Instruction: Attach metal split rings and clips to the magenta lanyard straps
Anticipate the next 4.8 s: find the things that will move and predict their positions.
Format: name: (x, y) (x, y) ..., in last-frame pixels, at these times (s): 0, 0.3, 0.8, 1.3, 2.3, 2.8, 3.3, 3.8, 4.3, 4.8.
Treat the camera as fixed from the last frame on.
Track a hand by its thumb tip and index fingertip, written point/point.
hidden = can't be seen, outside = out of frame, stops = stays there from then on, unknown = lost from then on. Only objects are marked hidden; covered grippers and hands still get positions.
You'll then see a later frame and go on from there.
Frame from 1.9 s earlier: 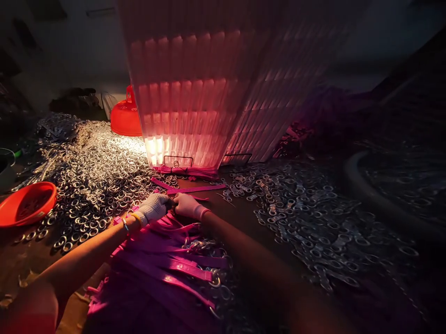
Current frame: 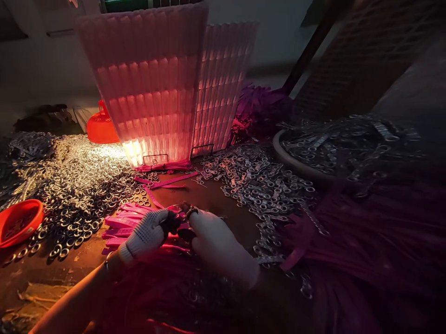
magenta lanyard strap: (174, 180) (174, 180) (174, 180) (174, 180) (174, 180) (174, 180) (170, 181) (174, 203) (174, 230) (171, 242)
small metal clip with ring: hidden hidden hidden (218, 193) (174, 217) (190, 203) (189, 200) (188, 197) (176, 217) hidden
left hand: (174, 221)/(177, 229) (177, 233)/(179, 238) (154, 210)/(158, 205) (166, 210)/(178, 209) (171, 220)/(169, 227) (178, 189)/(180, 197) (207, 173)/(203, 171) (183, 188)/(183, 197) (171, 226)/(174, 232) (170, 233)/(170, 242)
right hand: (196, 229)/(186, 225) (192, 235)/(190, 231) (201, 214)/(204, 215) (219, 194)/(220, 194) (179, 220)/(171, 208) (194, 205)/(190, 206) (208, 207)/(204, 208) (197, 207)/(189, 206) (190, 228)/(181, 224) (184, 239)/(181, 234)

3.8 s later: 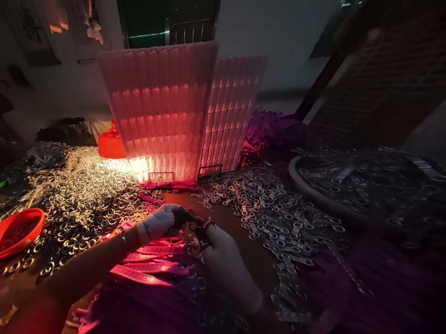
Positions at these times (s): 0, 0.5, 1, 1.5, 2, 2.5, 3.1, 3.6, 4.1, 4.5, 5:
magenta lanyard strap: (178, 227) (175, 261) (171, 274) hidden hidden hidden hidden hidden hidden hidden hidden
magenta lanyard strap: hidden (175, 207) (175, 207) (175, 207) (175, 207) (175, 207) (175, 207) (175, 207) (173, 206) (154, 214) (157, 227)
small metal clip with ring: (193, 224) (179, 247) hidden hidden hidden hidden hidden hidden hidden hidden hidden
small metal clip with ring: hidden hidden hidden hidden (243, 208) (180, 249) (174, 254) (181, 244) (208, 219) (185, 222) (169, 247)
left hand: (188, 213)/(188, 223) (172, 258)/(175, 266) (170, 267)/(169, 277) (158, 231)/(161, 234) (169, 244)/(173, 238) (174, 248)/(171, 256) (173, 249)/(168, 262) (178, 233)/(179, 239) (196, 208)/(193, 205) (145, 192)/(144, 196) (163, 240)/(157, 258)
right hand: (203, 238)/(194, 234) (194, 263)/(184, 257) (186, 275)/(183, 267) (237, 239)/(234, 236) (243, 217)/(240, 218) (186, 259)/(178, 244) (186, 263)/(184, 265) (190, 251)/(187, 249) (211, 223)/(204, 222) (190, 228)/(180, 219) (181, 257)/(175, 262)

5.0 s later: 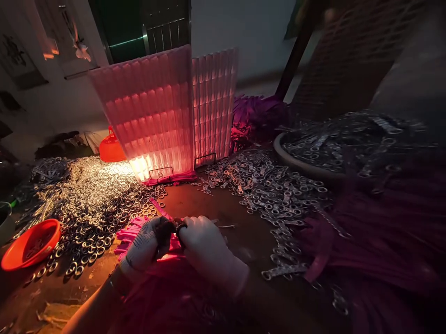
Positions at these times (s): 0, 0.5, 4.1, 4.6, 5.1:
bundle of magenta straps with clips: (164, 276) (164, 276) hidden hidden (177, 247)
left hand: (170, 220)/(168, 237) (175, 234)/(176, 245) unknown
right hand: (188, 233)/(184, 239) (192, 243)/(183, 237) unknown

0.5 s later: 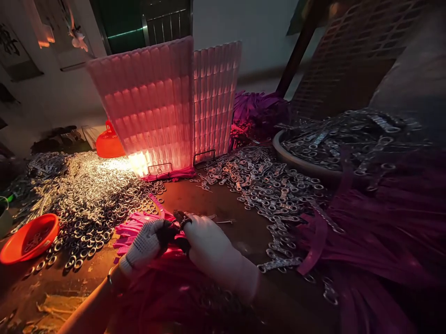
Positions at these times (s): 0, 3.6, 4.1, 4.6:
bundle of magenta straps with clips: (164, 274) hidden hidden (175, 241)

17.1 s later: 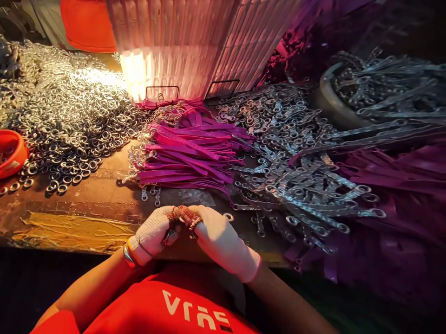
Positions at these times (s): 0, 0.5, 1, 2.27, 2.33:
small metal clip with ring: (174, 223) (195, 218) (205, 213) (209, 216) (209, 215)
left hand: (187, 211)/(185, 226) (198, 217)/(191, 229) (205, 203)/(199, 215) (205, 223)/(206, 227) (203, 221)/(204, 226)
right hand: (193, 224)/(177, 218) (204, 221)/(195, 204) (208, 221)/(205, 222) (221, 228)/(210, 222) (219, 230)/(209, 220)

